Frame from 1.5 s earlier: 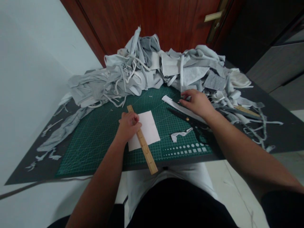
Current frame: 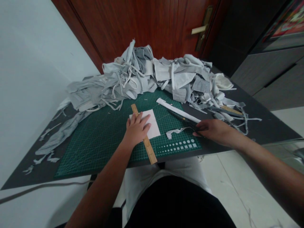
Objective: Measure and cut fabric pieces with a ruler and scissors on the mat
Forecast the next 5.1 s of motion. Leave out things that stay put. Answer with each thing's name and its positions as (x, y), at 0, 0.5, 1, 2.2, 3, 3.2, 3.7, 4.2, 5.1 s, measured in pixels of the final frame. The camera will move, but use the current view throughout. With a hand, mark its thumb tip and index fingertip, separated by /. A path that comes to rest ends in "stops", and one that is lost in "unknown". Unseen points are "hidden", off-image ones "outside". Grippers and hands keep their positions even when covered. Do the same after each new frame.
black tailor scissors: (187, 122) (176, 162) (176, 173) (170, 169) (171, 170) (170, 168) (168, 166) stops
left hand: (149, 125)/(149, 116) (143, 124)/(144, 118) (141, 124)/(141, 119) (151, 138)/(151, 135) (152, 138)/(153, 139) stops
right hand: (194, 133)/(195, 131) (182, 182)/(179, 176) (182, 190)/(182, 202) (169, 178)/(173, 190) (169, 177)/(174, 188) (167, 175)/(173, 187) stops

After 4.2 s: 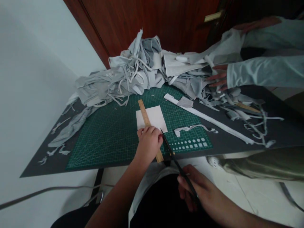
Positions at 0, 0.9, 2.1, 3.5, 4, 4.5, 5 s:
black tailor scissors: (178, 165) (177, 164) (178, 164) (182, 85) (180, 111) (191, 169) (188, 172)
right hand: (176, 173)/(179, 185) (177, 174)/(179, 184) (176, 173)/(178, 183) (192, 96)/(192, 87) (181, 122)/(179, 115) (197, 196)/(191, 173) (188, 190)/(186, 176)

